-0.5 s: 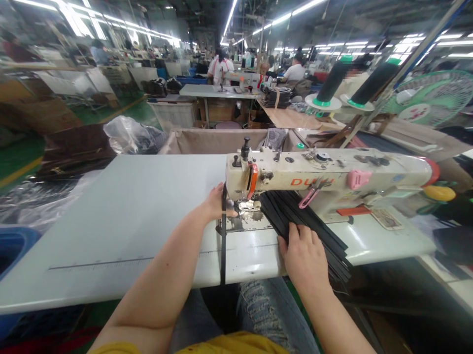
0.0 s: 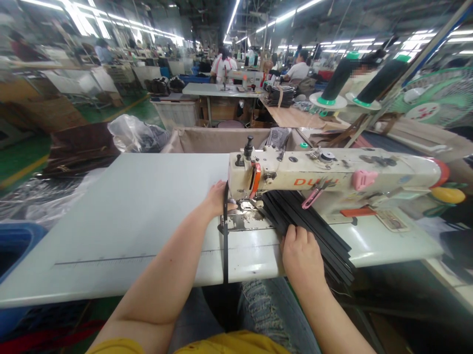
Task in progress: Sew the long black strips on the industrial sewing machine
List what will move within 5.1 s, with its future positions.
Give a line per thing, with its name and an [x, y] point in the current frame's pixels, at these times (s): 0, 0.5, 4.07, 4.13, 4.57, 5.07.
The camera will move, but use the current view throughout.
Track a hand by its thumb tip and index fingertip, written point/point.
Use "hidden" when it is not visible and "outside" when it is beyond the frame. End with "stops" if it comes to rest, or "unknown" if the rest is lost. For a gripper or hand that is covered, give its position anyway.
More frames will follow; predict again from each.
long chain of sewn black strips: [225, 233] [227, 233] [227, 235] [227, 235] [228, 230] [213, 233]
left hand: [231, 206]/[233, 190] [228, 196]/[231, 192] [233, 216]/[238, 192] [234, 216]/[239, 192] [234, 216]/[241, 188] [235, 211]/[239, 191]
right hand: [289, 236]/[289, 230] [290, 235]/[287, 234] [264, 283]/[255, 284] [263, 285]/[256, 287] [259, 295]/[258, 296] [260, 290]/[259, 297]

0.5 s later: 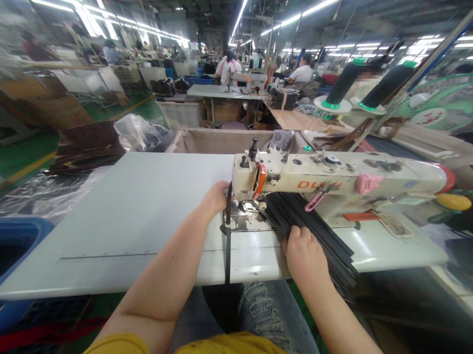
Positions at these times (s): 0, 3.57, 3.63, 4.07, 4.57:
long chain of sewn black strips: [228, 234] [229, 235] [229, 236] [230, 230] [215, 233]
left hand: [230, 197]/[234, 193] [235, 216]/[240, 193] [236, 217]/[241, 193] [236, 217]/[244, 189] [237, 212]/[241, 192]
right hand: [292, 237]/[289, 237] [265, 284]/[256, 285] [264, 287]/[257, 289] [261, 296]/[259, 298] [262, 291]/[260, 299]

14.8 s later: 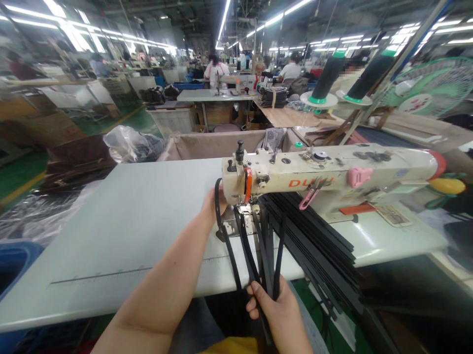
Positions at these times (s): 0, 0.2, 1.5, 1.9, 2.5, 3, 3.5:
large pile of black strips: [312, 239] [312, 239] [313, 241] [313, 246] [304, 228] [305, 231] [301, 224]
right hand: [250, 275]/[257, 283] [256, 276]/[259, 284] [341, 254]/[340, 240] [367, 302]/[374, 275] [318, 248]/[330, 228] [311, 288]/[327, 265] [292, 240]/[299, 220]

